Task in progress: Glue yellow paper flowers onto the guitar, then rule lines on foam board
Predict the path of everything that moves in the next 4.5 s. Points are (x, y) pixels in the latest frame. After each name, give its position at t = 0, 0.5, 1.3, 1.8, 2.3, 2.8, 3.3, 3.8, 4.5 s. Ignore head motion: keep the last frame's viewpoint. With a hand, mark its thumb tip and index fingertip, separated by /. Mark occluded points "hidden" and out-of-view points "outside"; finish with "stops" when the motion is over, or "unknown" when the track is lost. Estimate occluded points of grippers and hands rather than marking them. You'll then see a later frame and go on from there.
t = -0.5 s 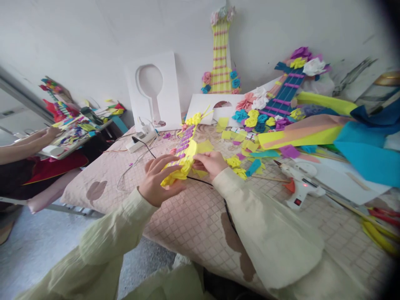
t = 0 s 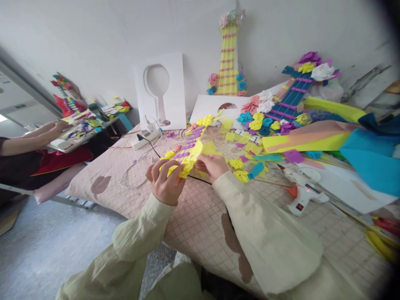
yellow paper guitar with purple frets: (186, 153) (189, 153) (187, 152) (187, 154) (185, 158) (185, 163) stops
white hot glue gun: (304, 192) (304, 192) (304, 192) (304, 192) (304, 192) (303, 188) (303, 185) (303, 189) (336, 161)
yellow paper flower: (228, 185) (228, 185) (228, 185) (228, 185) (228, 185) (228, 185) (228, 185) (231, 180) (231, 171)
left hand: (184, 173)/(186, 168) (181, 169)/(184, 164) (185, 171)/(185, 173) (187, 175)/(188, 176) (182, 183)/(181, 173) (183, 196)/(184, 185) (236, 216)/(238, 204) (236, 188)/(233, 174) (227, 171)/(234, 163)
right hand: (197, 157)/(198, 159) (199, 157)/(198, 159) (200, 158)/(200, 160) (198, 163)/(201, 164) (193, 168)/(196, 171) (236, 174)/(239, 174) (302, 193)/(318, 215) (292, 198)/(304, 214) (314, 171)/(316, 181)

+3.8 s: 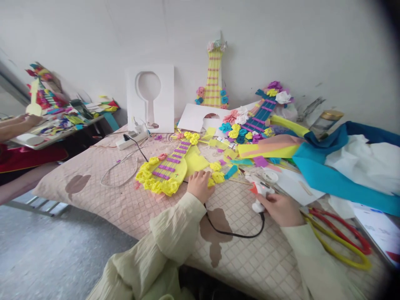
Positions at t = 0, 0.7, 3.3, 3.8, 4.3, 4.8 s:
white hot glue gun: (263, 187) (276, 162) (269, 200) (269, 196) (269, 191) (275, 186)
yellow paper flower: (211, 181) (210, 170) (219, 174) (218, 173) (218, 172) (208, 184)
left hand: (213, 187)/(212, 175) (204, 169)/(210, 163) (221, 191)/(216, 169) (222, 189)/(216, 168) (220, 187)/(214, 167) (208, 193)/(205, 176)
right hand: (256, 195)/(264, 207) (265, 170)/(267, 178) (252, 207)/(260, 217) unknown

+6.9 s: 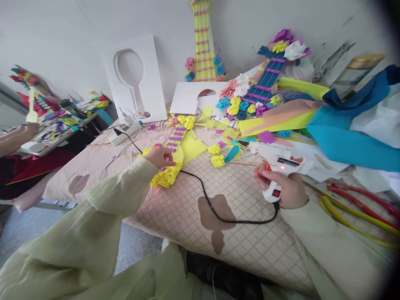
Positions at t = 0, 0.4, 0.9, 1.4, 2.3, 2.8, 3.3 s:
white hot glue gun: (283, 163) (282, 162) (281, 162) (282, 162) (289, 160) (293, 163) (310, 161)
yellow paper flower: (217, 161) (217, 161) (217, 161) (217, 161) (217, 161) (215, 176) (225, 147)
left hand: (176, 164)/(170, 163) (177, 165)/(170, 163) (177, 166)/(170, 164) (177, 166)/(171, 164) (219, 167)/(218, 155) (220, 185)/(224, 166) (232, 157)/(225, 144)
right hand: (261, 169)/(261, 173) (261, 170)/(260, 174) (261, 170)/(260, 173) (260, 169)/(260, 173) (266, 167)/(265, 170) (268, 169)/(267, 175) (279, 167)/(278, 171)

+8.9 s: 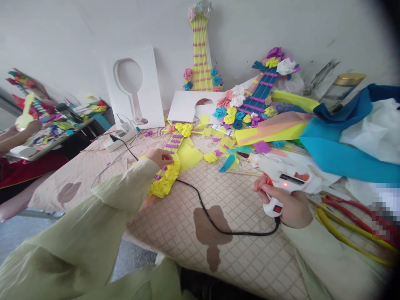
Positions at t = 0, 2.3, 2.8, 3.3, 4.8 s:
white hot glue gun: (288, 178) hidden hidden (293, 171) (317, 168)
left hand: (174, 162)/(171, 162) (172, 159)/(165, 156) (156, 146)/(149, 140) unknown

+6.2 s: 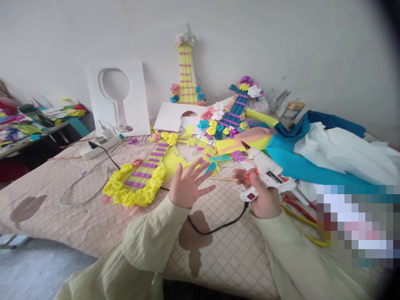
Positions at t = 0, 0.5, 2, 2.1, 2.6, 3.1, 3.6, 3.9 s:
white hot glue gun: (269, 173) (257, 180) (279, 168) (281, 168) (280, 168) (275, 169) (269, 170) (264, 174)
yellow paper flower: (193, 166) (193, 166) (193, 166) (193, 166) (193, 166) (195, 166) (199, 164) (226, 177)
left hand: (181, 161)/(202, 158) (180, 161)/(200, 150) (170, 167)/(195, 156) (169, 168)/(192, 158) (201, 180)/(207, 176) (194, 171)/(195, 160) (204, 170)/(203, 154) (230, 186)/(225, 167)
right hand: (248, 174)/(246, 175) (228, 188)/(234, 183) (250, 169)/(256, 169) (252, 169)/(259, 168) (256, 167)/(259, 168) (251, 169)/(255, 167) (248, 172)/(250, 170) (240, 178)/(242, 175)

